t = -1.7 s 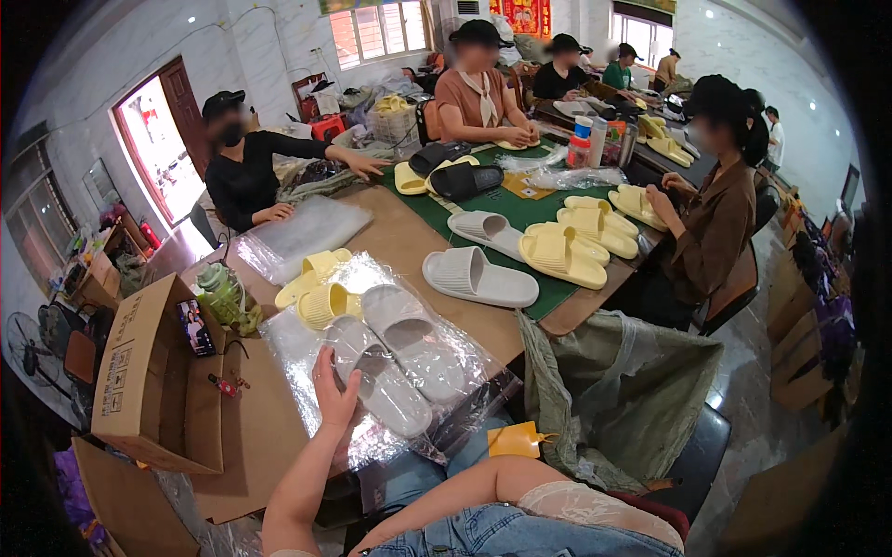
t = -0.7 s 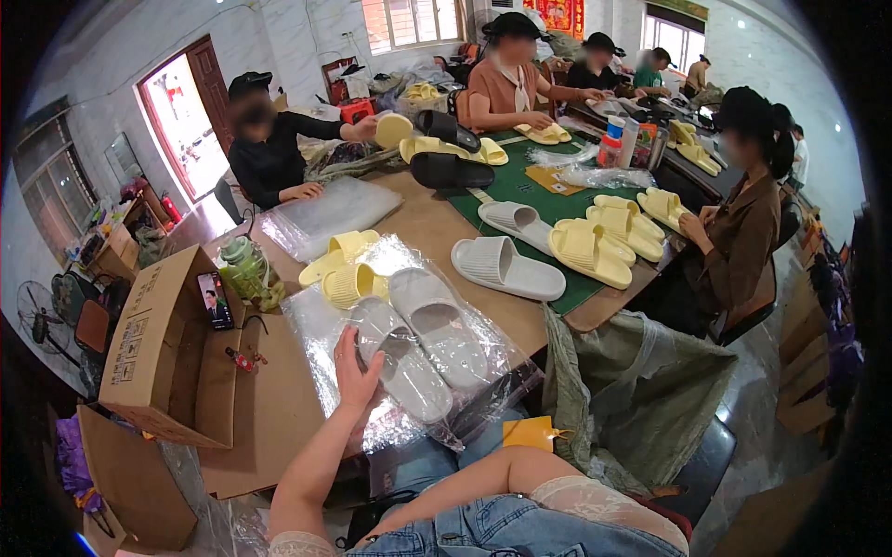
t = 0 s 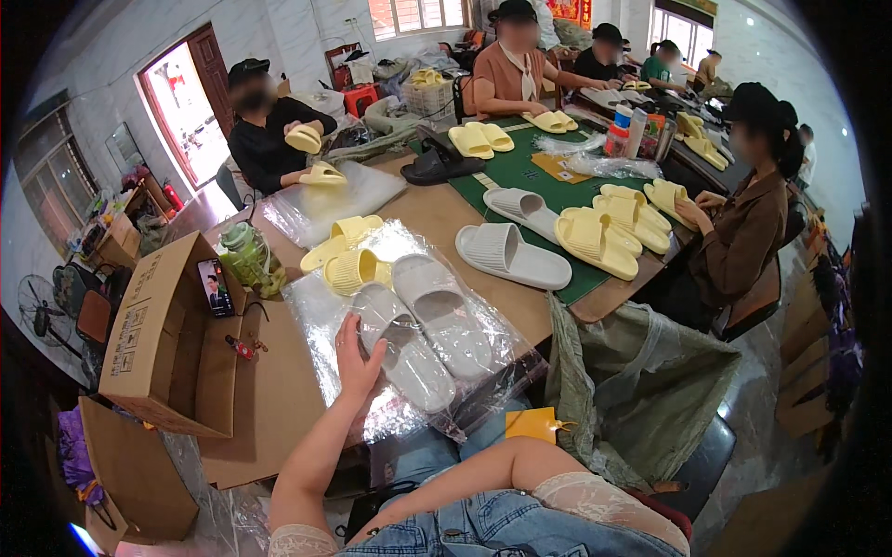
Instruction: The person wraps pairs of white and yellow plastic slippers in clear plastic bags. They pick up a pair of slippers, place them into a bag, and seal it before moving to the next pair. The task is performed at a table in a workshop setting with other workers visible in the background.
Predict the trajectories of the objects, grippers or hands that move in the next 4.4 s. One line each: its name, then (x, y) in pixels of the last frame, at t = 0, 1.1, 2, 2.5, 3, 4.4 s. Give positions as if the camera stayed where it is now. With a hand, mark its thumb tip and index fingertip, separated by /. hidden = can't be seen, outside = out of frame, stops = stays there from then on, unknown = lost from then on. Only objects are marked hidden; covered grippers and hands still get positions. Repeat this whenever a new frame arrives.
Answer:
bagged pair of white slippers: (422, 331) (422, 331) (422, 331) (419, 329) (419, 330) (439, 342)
left hand: (383, 344)/(356, 318) (383, 344)/(356, 318) (381, 345)/(354, 318) (386, 345)/(359, 317) (381, 345)/(361, 318) (351, 334)/(340, 316)

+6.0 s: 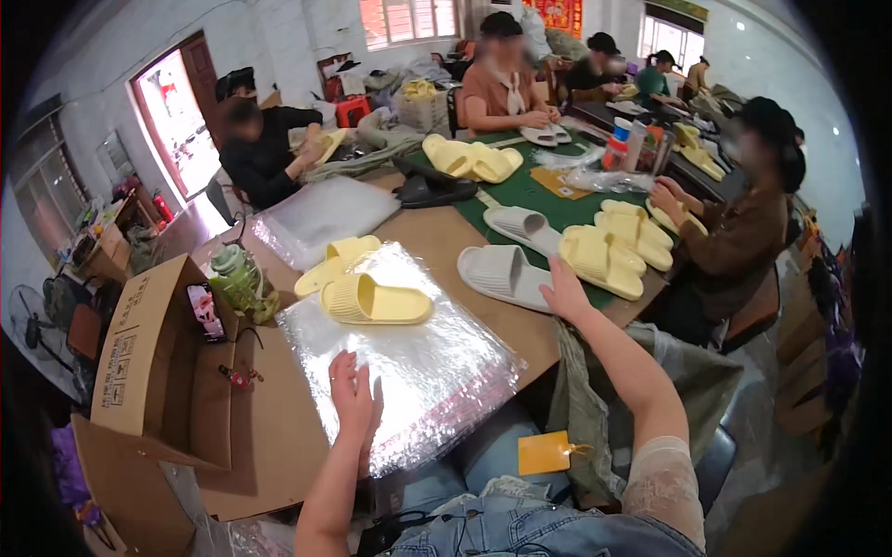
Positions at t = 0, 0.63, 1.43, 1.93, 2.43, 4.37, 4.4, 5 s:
pair of white slippers: (517, 259) (504, 278) (503, 329) (480, 357) (489, 394) (482, 399) (480, 404) (466, 370)
clear plastic bag: hidden hidden hidden (380, 368) (379, 371) (468, 351) (468, 354) (471, 378)
left hand: (364, 373)/(355, 359) (367, 376)/(358, 361) (392, 386)/(377, 363) (403, 406)/(395, 388) (404, 397)/(402, 386) (480, 444)/(492, 429) (477, 436)/(487, 421) (495, 471)/(507, 459)
right hand: (541, 288)/(551, 258) (504, 273)/(509, 264) (517, 319)/(529, 319) (483, 349)/(495, 345) (509, 397)/(504, 380) (488, 403)/(500, 395) (484, 401)/(496, 394) (467, 365)/(478, 365)

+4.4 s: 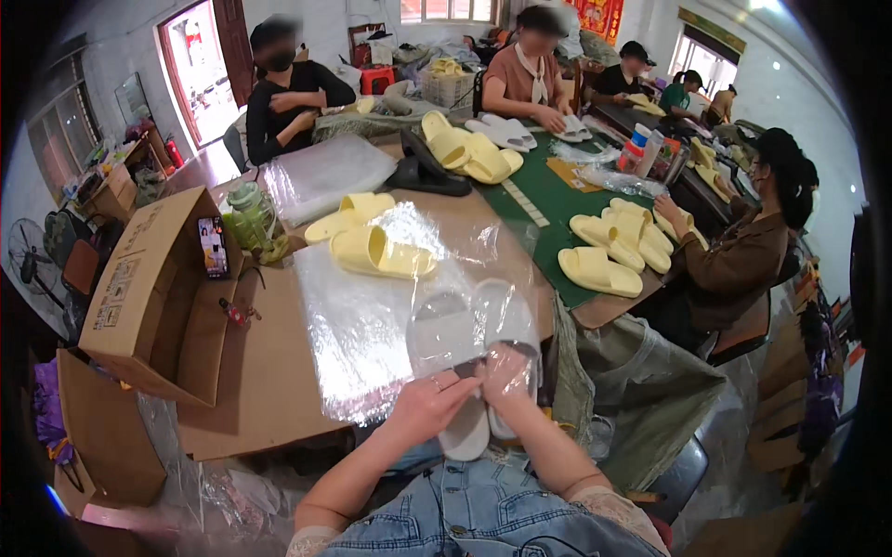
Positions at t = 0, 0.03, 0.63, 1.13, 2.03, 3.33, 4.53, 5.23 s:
pair of white slippers: (474, 362) (470, 367) (460, 335) (460, 337) (463, 337) (541, 273) (665, 427) hidden
clear plastic bag: (471, 304) (471, 307) (467, 337) (468, 344) (462, 348) (541, 280) (665, 427) hidden
pair of yellow slippers: hidden hidden (688, 222) (688, 222) (688, 222) (688, 222) (688, 222) (616, 247)
left hand: (469, 401)/(483, 386) (467, 393)/(478, 378) (479, 432)/(492, 421) (413, 323)/(404, 295) (396, 326)/(391, 307) stops
right hand: (478, 367)/(491, 361) (475, 365)/(487, 359) (462, 329)/(472, 331) (457, 333)/(470, 327) (509, 378)/(496, 394) (539, 296)/(550, 284) (664, 429)/(665, 433) (622, 260)/(631, 247)

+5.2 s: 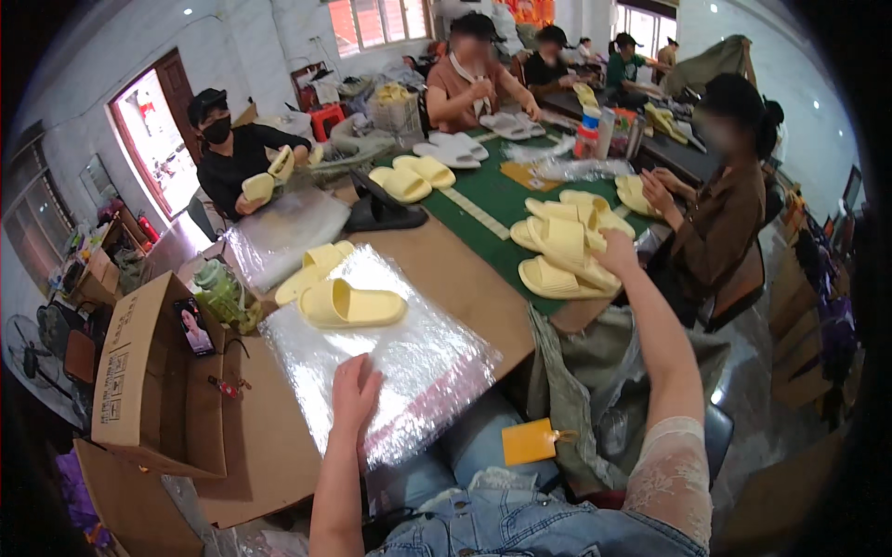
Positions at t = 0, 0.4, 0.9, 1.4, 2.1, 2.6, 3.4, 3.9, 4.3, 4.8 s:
pair of yellow slippers: (574, 246) (560, 237) (436, 315) (423, 353) (446, 356) (486, 396) (457, 433) (445, 431) (417, 399) (432, 385)
clear plastic bag: hidden hidden hidden hidden hidden (374, 363) (370, 367) (374, 376) (418, 389) (436, 377)
left hand: (377, 376)/(364, 357) (380, 377)/(366, 358) (371, 378)/(360, 357) (370, 376)/(362, 357) (383, 381)/(371, 360) (399, 413)/(383, 391) (385, 390)/(383, 387) (426, 415)/(426, 409) (472, 471)/(475, 462) (476, 465)/(484, 455)
right hand: (593, 250)/(600, 234) (579, 231)/(577, 226) (457, 309)/(463, 304) (415, 347)/(429, 340) (456, 340)/(466, 343) (518, 367)/(512, 352) (496, 416)/(491, 403) (458, 412)/(466, 405) (433, 402)/(444, 396) (446, 383)/(456, 381)

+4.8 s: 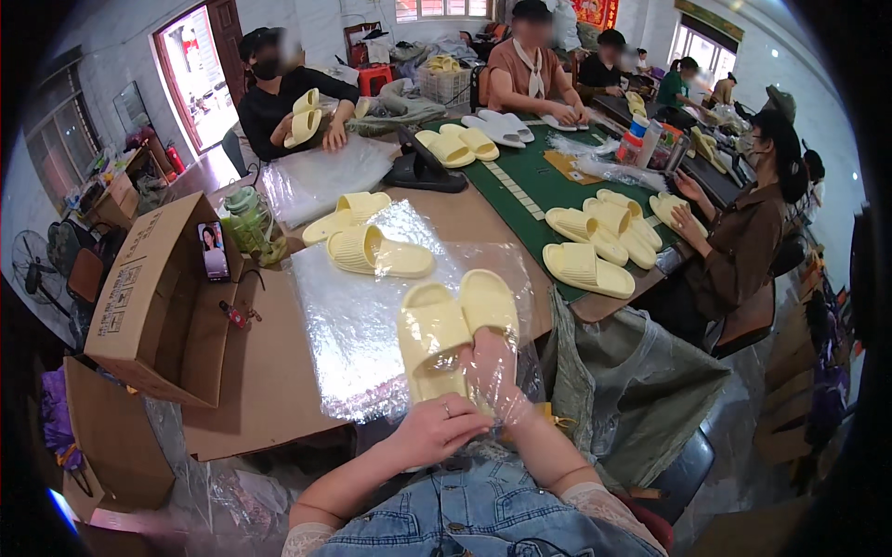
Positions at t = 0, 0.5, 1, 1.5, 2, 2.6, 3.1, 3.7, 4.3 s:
pair of yellow slippers: (457, 340) (443, 324) (444, 324) (445, 325) (445, 325) (444, 326) (443, 324) (444, 324) (438, 329)
clear plastic bag: (460, 334) (446, 340) (448, 336) (449, 337) (449, 336) (448, 336) (446, 335) (447, 337) (444, 344)
left hand: (480, 432)/(491, 422) (454, 426)/(459, 418) (400, 326)/(386, 297) stops
right hand: (463, 346)/(473, 346) (441, 317)/(454, 319) (437, 317)/(454, 315) (435, 316)/(456, 317) (437, 317)/(456, 316) (436, 317)/(456, 317) (435, 318)/(456, 318) (437, 319)/(457, 316) (488, 374)/(487, 386)

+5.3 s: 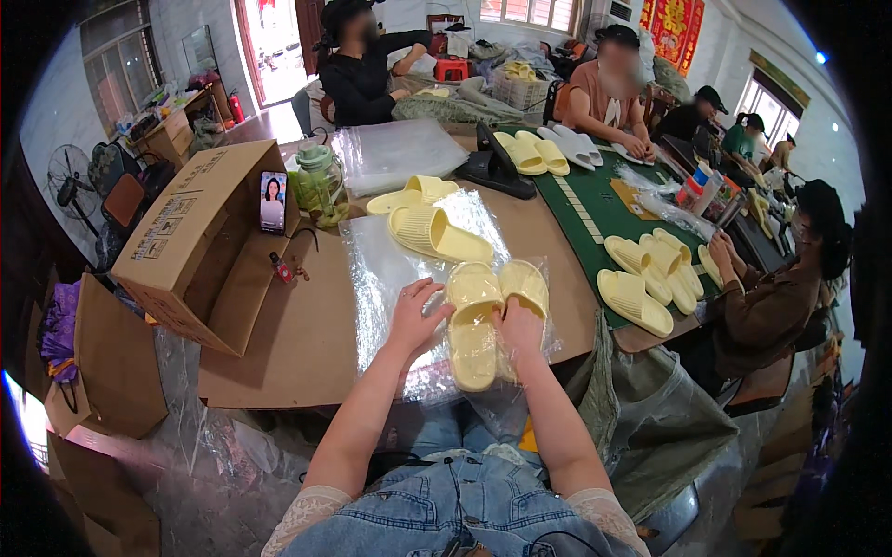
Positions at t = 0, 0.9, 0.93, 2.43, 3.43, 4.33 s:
left hand: (450, 310)/(440, 287) (438, 305)/(431, 286) (438, 305)/(431, 286) (437, 304)/(431, 287) (437, 304)/(431, 287) (432, 296)/(424, 276)

